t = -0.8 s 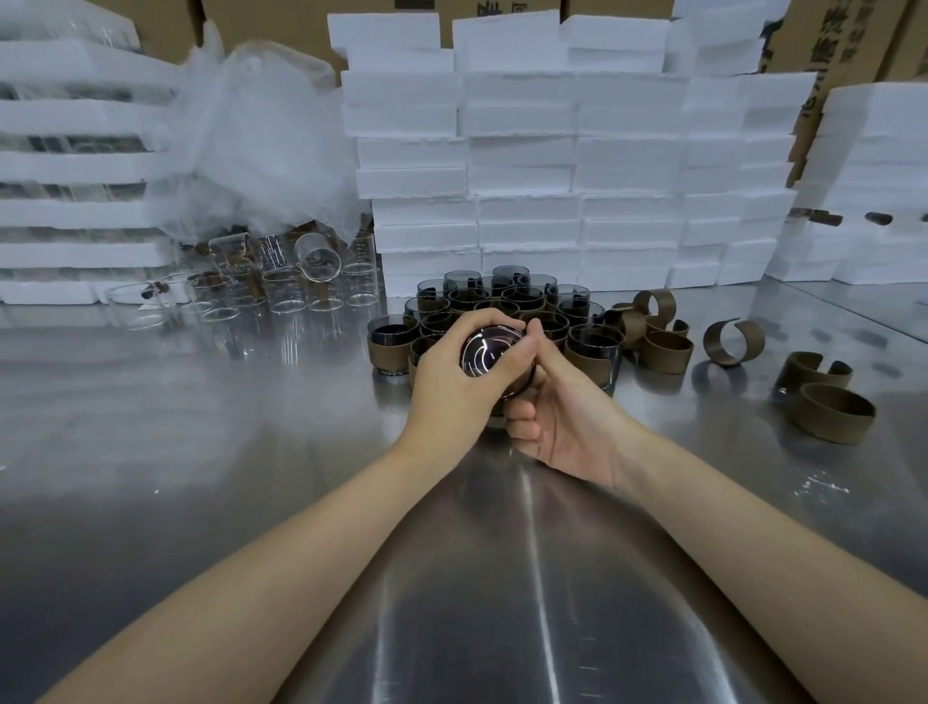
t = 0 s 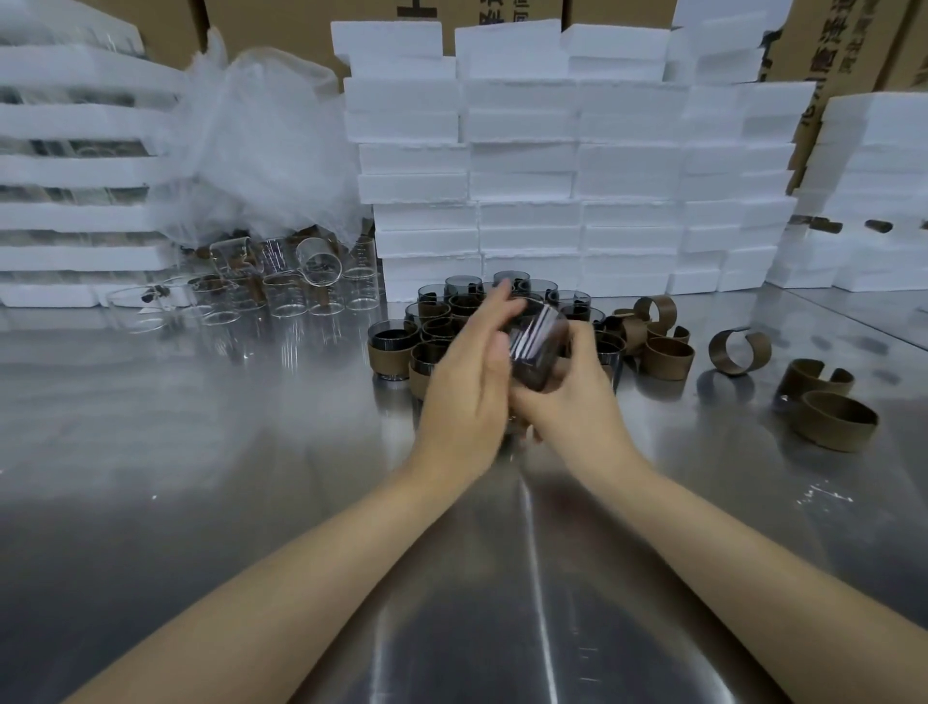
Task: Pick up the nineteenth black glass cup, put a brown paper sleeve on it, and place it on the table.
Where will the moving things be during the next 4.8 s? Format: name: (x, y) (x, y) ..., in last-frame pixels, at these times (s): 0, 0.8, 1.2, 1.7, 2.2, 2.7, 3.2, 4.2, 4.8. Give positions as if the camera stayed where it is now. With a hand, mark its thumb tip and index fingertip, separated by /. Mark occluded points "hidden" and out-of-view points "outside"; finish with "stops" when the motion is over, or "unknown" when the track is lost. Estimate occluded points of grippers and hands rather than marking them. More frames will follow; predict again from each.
black glass cup: (534, 344) (505, 383) (518, 377) (528, 364) (554, 392) (502, 364) (523, 354) (530, 363) (543, 392)
left hand: (504, 327)/(529, 296) (489, 317)/(528, 334) (457, 309)/(530, 333) (549, 349)/(529, 347) (592, 407)/(553, 357) (504, 333)/(527, 336) (490, 334)/(500, 292) (527, 312)/(520, 280) (548, 360)/(547, 322)
right hand: (493, 377)/(532, 340) (470, 436)/(509, 374) (504, 416)/(506, 325) (575, 366)/(536, 336) (580, 315)/(515, 344) (503, 359)/(503, 306) (486, 385)/(516, 300) (485, 372)/(521, 329) (711, 325)/(698, 299)

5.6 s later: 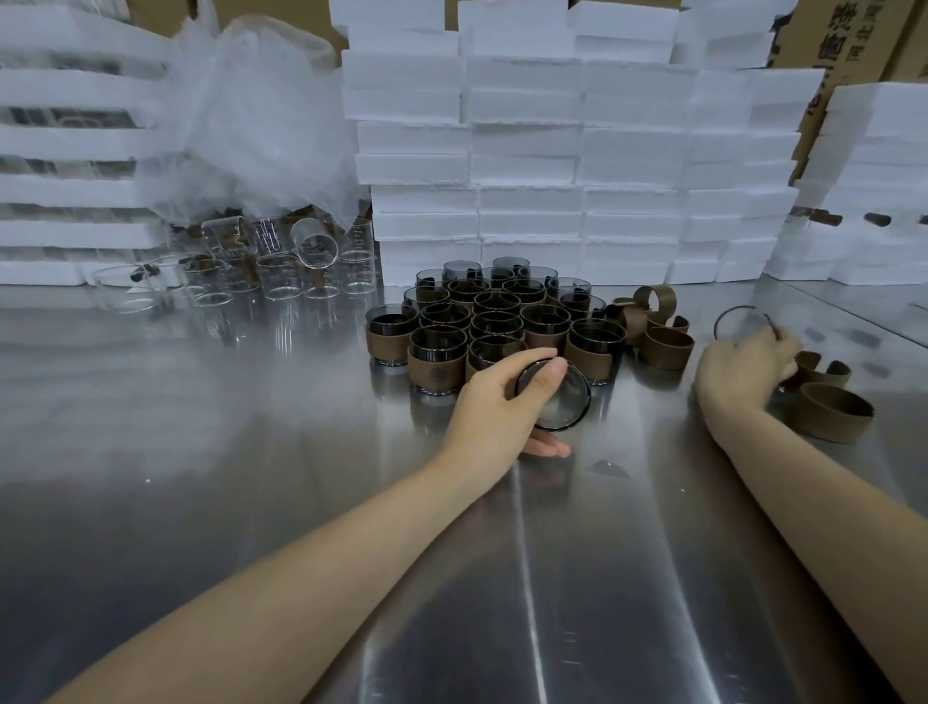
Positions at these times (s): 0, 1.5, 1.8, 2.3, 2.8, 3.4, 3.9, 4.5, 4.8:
black glass cup: (552, 393) (559, 376) (549, 368) (549, 374) (543, 360) (557, 337) (558, 354) stops
brown paper sleeve: (745, 331) (575, 355) (560, 345) (568, 360) (552, 355) (560, 332) (562, 363) stops
left hand: (561, 360)/(563, 344) (561, 359)/(564, 334) (545, 357)/(552, 338) (536, 386)/(559, 341) (516, 366)/(547, 326) (517, 313)/(553, 317) (524, 321)/(551, 344) (525, 327)/(536, 346) (521, 330)/(532, 335)
right hand: (732, 344)/(755, 334) (561, 318)/(551, 304) (552, 358)/(520, 287) (583, 387)/(513, 325) (556, 357)/(530, 320) (578, 302)/(535, 321) (576, 301)/(539, 316) (575, 310)/(533, 319) (574, 309)/(532, 316)

